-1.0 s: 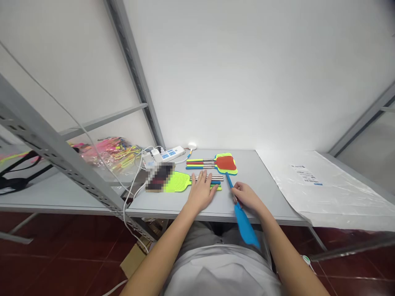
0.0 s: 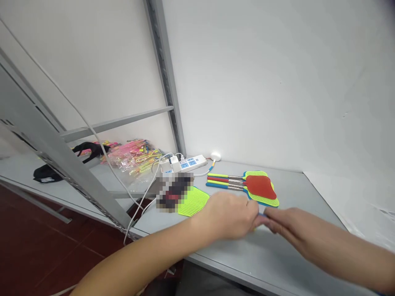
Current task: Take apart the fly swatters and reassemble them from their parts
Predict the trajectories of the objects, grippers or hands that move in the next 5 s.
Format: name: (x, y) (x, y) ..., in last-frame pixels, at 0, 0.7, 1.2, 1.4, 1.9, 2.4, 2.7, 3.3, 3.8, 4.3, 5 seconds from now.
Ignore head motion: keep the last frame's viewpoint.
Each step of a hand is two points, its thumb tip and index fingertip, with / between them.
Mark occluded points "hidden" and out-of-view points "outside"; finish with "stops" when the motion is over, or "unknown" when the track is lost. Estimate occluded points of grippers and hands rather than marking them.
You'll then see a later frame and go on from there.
blue fly swatter head: outside outside outside outside (348, 234) (333, 230) (332, 231) (342, 240) (256, 248) (251, 261) (197, 213)
blue handle grip: (259, 217) (270, 276) (229, 218) (257, 242) (247, 236) (243, 226) (243, 227) (237, 229) stops
telescopic metal rod: (287, 273) (277, 277) (309, 251) (321, 241) (287, 261) (281, 256) (281, 256) outside (386, 291) (361, 289) outside
left hand: (267, 223)/(246, 214) (274, 279)/(246, 295) (233, 214)/(227, 234) (258, 242)/(260, 243) (237, 238)/(241, 239) (232, 223)/(234, 225) (232, 225)/(234, 224) (236, 236)/(236, 227) (225, 234)/(233, 217) (251, 257)/(255, 255) (202, 210)/(194, 226)
right hand: (266, 224)/(263, 235) (306, 285)/outside unknown

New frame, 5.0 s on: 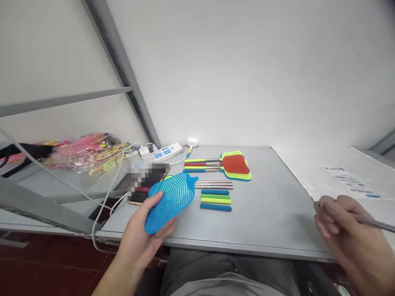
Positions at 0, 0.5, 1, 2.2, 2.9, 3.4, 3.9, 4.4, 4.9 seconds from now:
blue fly swatter head: (170, 201) (199, 210) (182, 200) (170, 191) stops
telescopic metal rod: (364, 220) (282, 209) (194, 216) (220, 210) (244, 184) (244, 157) (205, 175) (197, 182) (210, 180)
left hand: (172, 197)/(164, 215) (186, 203)/(190, 196) (153, 206)/(145, 187) (200, 226)/(202, 230) (235, 200)/(241, 216) (242, 203)/(244, 197) (209, 192)/(213, 196) (224, 189)/(227, 192) (223, 207)/(223, 203)
right hand: (316, 206)/(330, 223) (247, 212)/(242, 216) (198, 200)/(204, 204) (223, 209)/(221, 201) (254, 181)/(251, 162) (245, 163)/(246, 162) (201, 173)/(196, 174) (208, 180)/(202, 183) (230, 173)/(224, 177)

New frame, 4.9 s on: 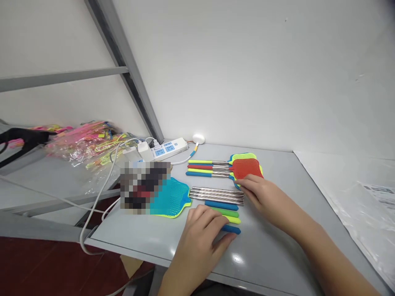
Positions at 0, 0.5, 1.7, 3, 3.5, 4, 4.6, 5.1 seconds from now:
red fly swatter head: (247, 169) (247, 169) (247, 169) (345, 248) hidden hidden hidden outside
red handle grip: (200, 167) (200, 167) (200, 167) (251, 262) outside (211, 238) outside outside
left hand: (232, 233)/(232, 228) (232, 231)/(233, 223) (223, 225)/(230, 224) (233, 274)/(231, 256) outside (203, 241)/(223, 240) outside outside
right hand: (243, 187)/(235, 189) (245, 212)/(246, 191) (245, 200)/(241, 189) (276, 273)/(268, 260) outside (230, 259)/(231, 274) outside outside

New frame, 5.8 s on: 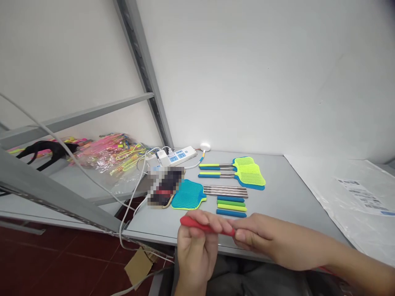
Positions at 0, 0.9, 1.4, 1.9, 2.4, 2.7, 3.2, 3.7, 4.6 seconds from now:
red fly swatter head: hidden (323, 258) (324, 247) (311, 232) (306, 238) (303, 240) (297, 240) (273, 227) (313, 246)
red handle grip: (207, 226) (217, 240) (188, 226) (214, 218) (234, 225) (235, 229) (241, 234) (220, 218) (232, 215)
telescopic metal rod: hidden hidden (225, 227) (246, 224) (238, 237) (241, 247) (234, 244) (211, 231) (242, 224)
left hand: (193, 230)/(204, 222) (205, 229)/(222, 228) (165, 220)/(176, 220) (221, 215)/(220, 217) (226, 224)/(228, 218) (225, 230)/(228, 224) (238, 236)/(244, 242) (216, 222)/(215, 226) (220, 218)/(216, 216)
right hand: (233, 236)/(249, 256) (242, 249)/(242, 254) (257, 230)/(250, 234) (255, 228)/(250, 219) (258, 233)/(247, 229) (265, 239)/(247, 230) (253, 238)/(238, 230) (230, 224)/(224, 223) (250, 225)/(254, 222)

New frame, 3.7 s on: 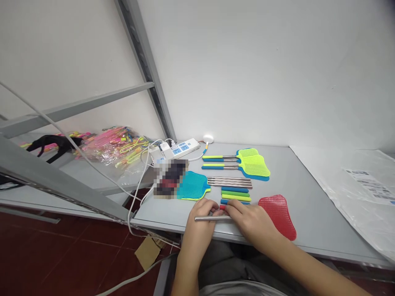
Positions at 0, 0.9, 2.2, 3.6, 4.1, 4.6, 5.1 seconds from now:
red fly swatter head: (278, 215) (318, 233) (327, 234) (307, 209) (330, 211) (325, 220) (308, 238)
red handle grip: (224, 207) (233, 204) stops
telescopic metal rod: (216, 219) (246, 212) (254, 197) (245, 211) (252, 208) (229, 211) (202, 231)
left hand: (221, 211)/(220, 215) (224, 207)/(220, 205) (224, 207)/(223, 196) (221, 209)/(222, 214) (228, 208)/(227, 211) (291, 219)/(283, 222) (273, 243)/(267, 253)
right hand: (234, 212)/(228, 211) (254, 214)/(258, 210) (264, 208)/(260, 200) (286, 217)/(288, 189) (330, 199)/(318, 181) (334, 212)/(315, 198) (313, 240)/(302, 233)

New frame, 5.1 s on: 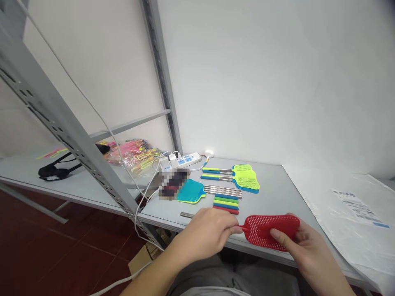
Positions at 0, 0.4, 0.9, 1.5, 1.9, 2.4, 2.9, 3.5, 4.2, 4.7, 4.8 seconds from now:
red fly swatter head: (270, 231) (275, 244) (297, 223) (238, 225) (196, 189) (191, 193) stops
telescopic metal rod: (191, 216) (180, 225) (186, 226) (205, 228) (182, 208) (182, 222) (167, 216) (171, 213) (207, 183) (222, 183) (222, 184)
left hand: (241, 228)/(238, 239) (233, 241)/(233, 251) (232, 226)/(218, 240) (224, 230)/(227, 233) (188, 194)/(191, 201) (186, 196)/(186, 206) (151, 197)/(155, 203) (146, 198)/(157, 202) (187, 173)/(193, 176) (219, 205)/(225, 199) (226, 212)/(232, 204)
right hand: (272, 230)/(269, 229) (272, 239)/(274, 252) (303, 221)/(307, 221) (232, 225)/(220, 201) (194, 208)/(195, 175) (188, 205)/(190, 179) (186, 202)/(195, 181) (185, 203)/(194, 185) (215, 189)/(212, 191) (229, 183)/(228, 187) (229, 184)/(228, 188)

